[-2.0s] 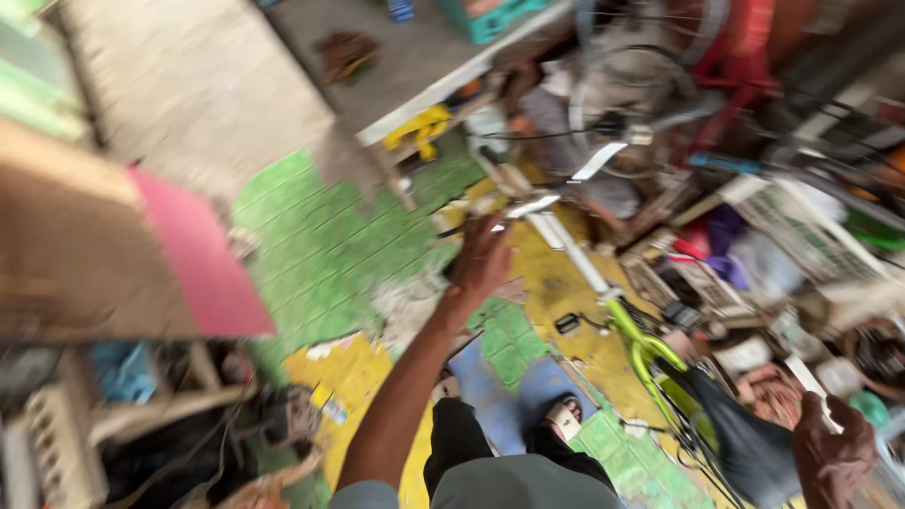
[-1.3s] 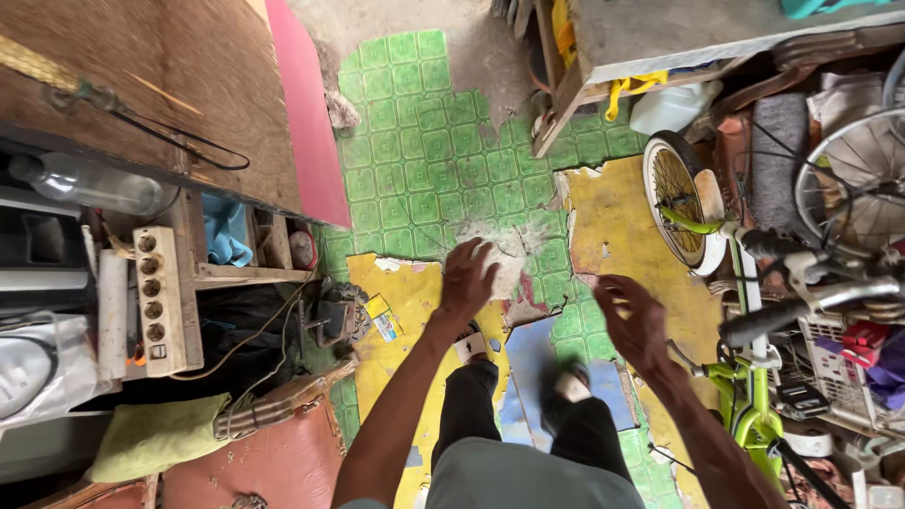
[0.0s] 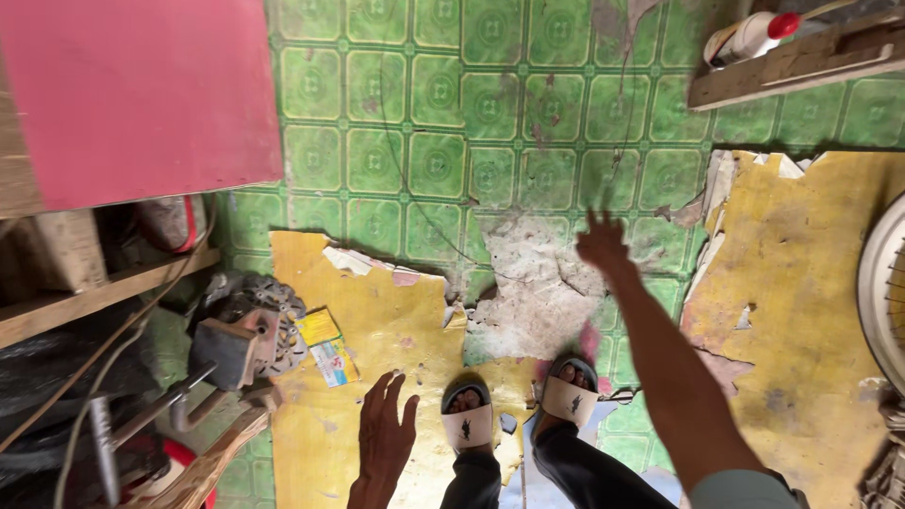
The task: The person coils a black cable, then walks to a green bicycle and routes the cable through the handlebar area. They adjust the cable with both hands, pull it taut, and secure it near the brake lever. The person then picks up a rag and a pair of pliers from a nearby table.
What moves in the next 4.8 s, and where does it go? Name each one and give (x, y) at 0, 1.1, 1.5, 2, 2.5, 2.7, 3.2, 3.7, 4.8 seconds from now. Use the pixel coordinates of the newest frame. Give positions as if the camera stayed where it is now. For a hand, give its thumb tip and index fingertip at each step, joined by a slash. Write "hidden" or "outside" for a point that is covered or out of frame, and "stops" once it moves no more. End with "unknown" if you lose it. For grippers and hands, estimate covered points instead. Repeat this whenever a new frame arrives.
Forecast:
thin black cable: (410, 191) (452, 287) hidden hidden hidden hidden hidden hidden hidden
left hand: (418, 394)/(402, 369) (484, 275)/(499, 261) unknown
right hand: (571, 230)/(585, 193) (491, 375)/(495, 344) unknown

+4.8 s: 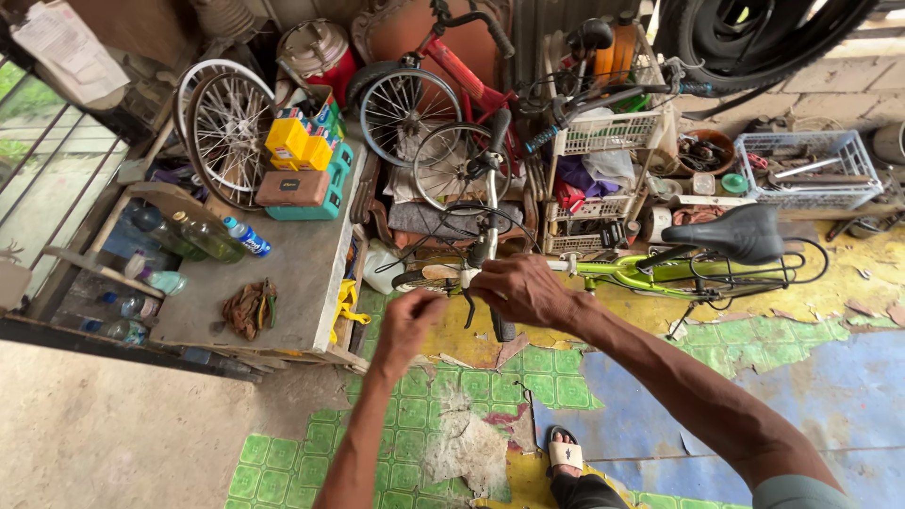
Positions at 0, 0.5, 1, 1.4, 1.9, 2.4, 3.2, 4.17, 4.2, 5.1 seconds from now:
thin black cable: (455, 293) (454, 290) (484, 263) (467, 274) (499, 261) (484, 256) (497, 239) (508, 233) stops
left hand: (444, 306)/(445, 306) (431, 304)/(432, 306) (441, 293)/(443, 295) (439, 275)/(450, 285) (452, 287)/(453, 291) (471, 253)/(471, 262) (495, 229)/(495, 239) (490, 213)/(490, 218) (488, 212)/(488, 218) (469, 211)/(470, 217)
right hand: (475, 292)/(482, 290) (480, 281)/(485, 278) (554, 231)/(552, 233) (579, 224)/(579, 220) (612, 209)/(614, 208) (596, 273)/(605, 283) (508, 229)/(505, 232) (552, 252)/(554, 236) (535, 269)/(538, 249) (550, 218)/(548, 223)

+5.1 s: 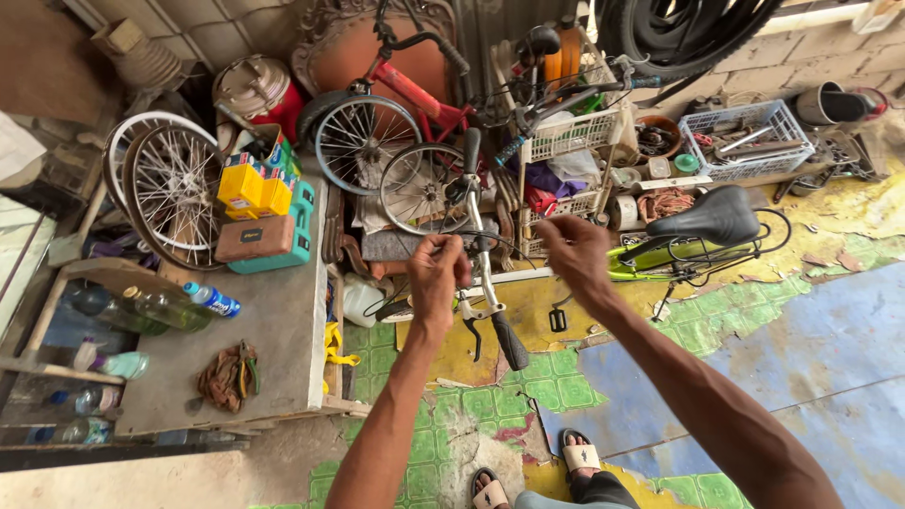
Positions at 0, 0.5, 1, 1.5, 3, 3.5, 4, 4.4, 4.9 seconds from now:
thin black cable: (495, 250) (471, 272) (481, 263) (479, 272) (467, 273) (488, 263) (481, 286) (483, 272) (494, 276)
left hand: (458, 239)/(460, 245) (439, 240)/(447, 246) (441, 253)/(446, 260) (454, 267)/(458, 278) (401, 250)/(407, 262) (450, 250)/(462, 262) (436, 250)/(446, 259) (440, 251)/(451, 262) (457, 255)/(465, 269)
right hand: (540, 232)/(537, 237) (475, 284)/(474, 271) (498, 257)/(497, 259) (505, 273)/(508, 266) (591, 289)/(603, 293) (525, 258)/(515, 261) (493, 310)/(496, 310) (506, 268)/(496, 256) (515, 268)/(505, 237)

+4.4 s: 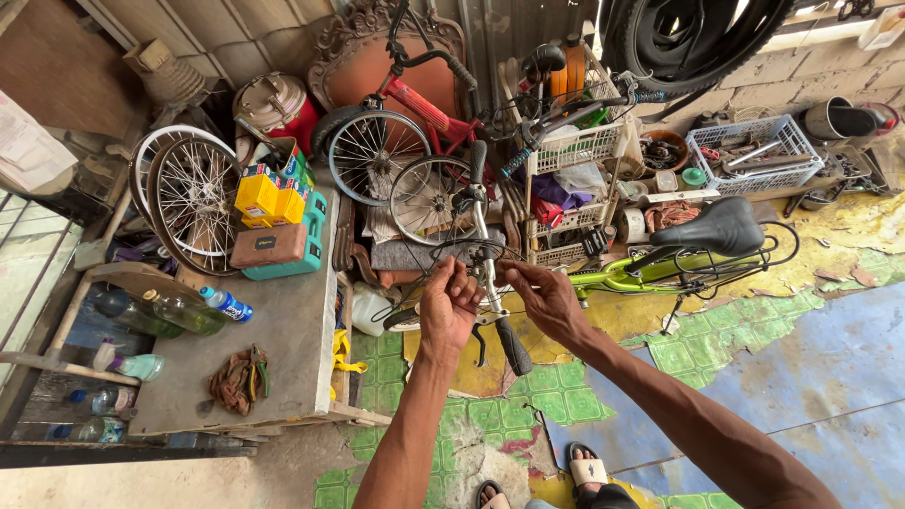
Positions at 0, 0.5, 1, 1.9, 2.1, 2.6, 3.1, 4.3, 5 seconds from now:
thin black cable: (488, 279) (499, 283) (502, 285) (492, 277) (511, 276) (502, 288) (510, 289) (530, 312) (482, 278)
left hand: (445, 258)/(456, 269) (462, 263)/(470, 276) (468, 262)/(475, 275) (440, 263)/(445, 275) (472, 263)/(478, 272) (463, 262)/(472, 271) (481, 270)/(483, 285) (510, 285)/(513, 296) (437, 264)/(440, 274)
right hand: (510, 275)/(500, 263) (519, 275)/(509, 245) (524, 273)/(507, 255) (596, 265)/(608, 273) (559, 255)/(555, 256) (503, 313)/(501, 302) (513, 281)/(509, 258) (536, 297)/(530, 281) (630, 265)/(643, 280)

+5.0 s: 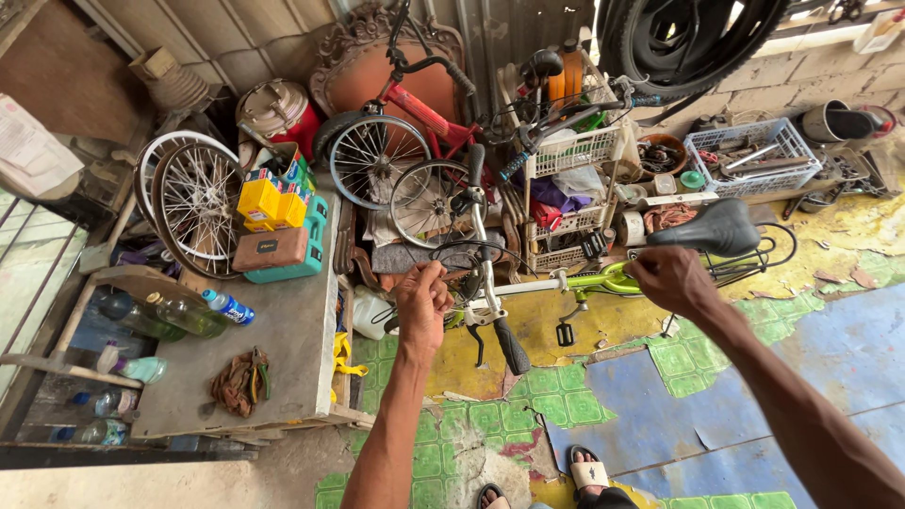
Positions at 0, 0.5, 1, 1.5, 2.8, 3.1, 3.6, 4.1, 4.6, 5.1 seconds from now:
thin black cable: (481, 280) (502, 271) (499, 275) (491, 293) (508, 291) (504, 288) (485, 275) (509, 289) stops
left hand: (436, 266)/(439, 276) (461, 267)/(464, 278) (466, 271)/(468, 283) (474, 271)/(480, 278) (469, 268)/(487, 279) (468, 271)/(477, 280) (443, 268)/(453, 272) (472, 274)/(479, 281) (478, 270)/(486, 278) (483, 276)/(491, 286)
right hand: (627, 267)/(641, 281) (568, 246)/(558, 239) (559, 241)/(549, 232) (502, 327)/(491, 318) (537, 280)/(530, 291) (535, 297)/(532, 292) (535, 349)/(528, 348) (537, 306)/(535, 307) (541, 310)/(531, 305) (545, 293)/(536, 268)

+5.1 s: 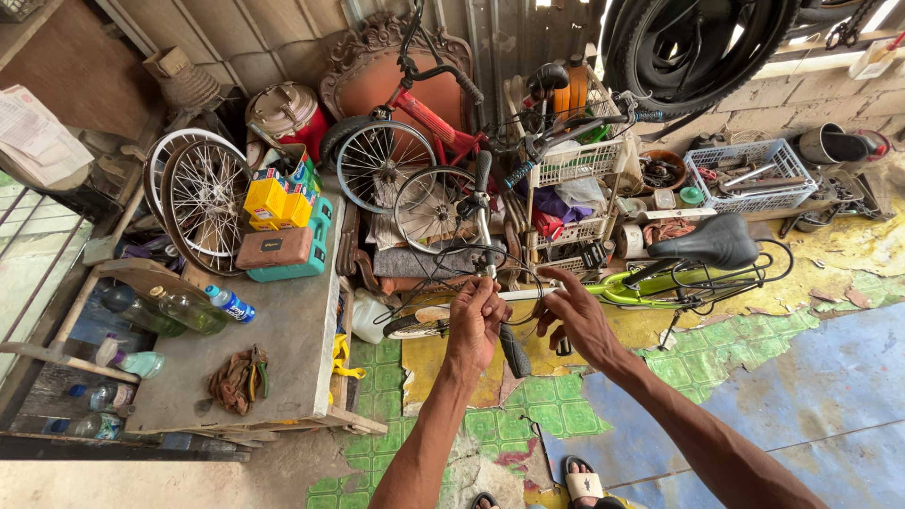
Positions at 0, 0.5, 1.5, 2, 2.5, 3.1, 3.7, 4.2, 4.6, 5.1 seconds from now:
thin black cable: (515, 294) (517, 299) (522, 295) (523, 298) (510, 279) (521, 303) (530, 313) (524, 308) (530, 307) (535, 304)
left hand: (487, 279)/(495, 290) (497, 287)/(500, 295) (492, 280)/(499, 287) (492, 285)/(496, 289) (474, 272)/(479, 279) (495, 279)/(500, 291) (514, 289)/(518, 301) (497, 292)/(504, 301) (503, 286)/(511, 296) (497, 285)/(517, 287)
right hand: (548, 297)/(539, 273) (561, 270)/(552, 257) (551, 281)/(544, 276) (577, 262)/(571, 260) (604, 259)/(593, 239) (553, 293)/(543, 296) (532, 293)/(541, 283) (596, 247)/(591, 250) (563, 277)/(557, 276) (568, 275)/(563, 273)

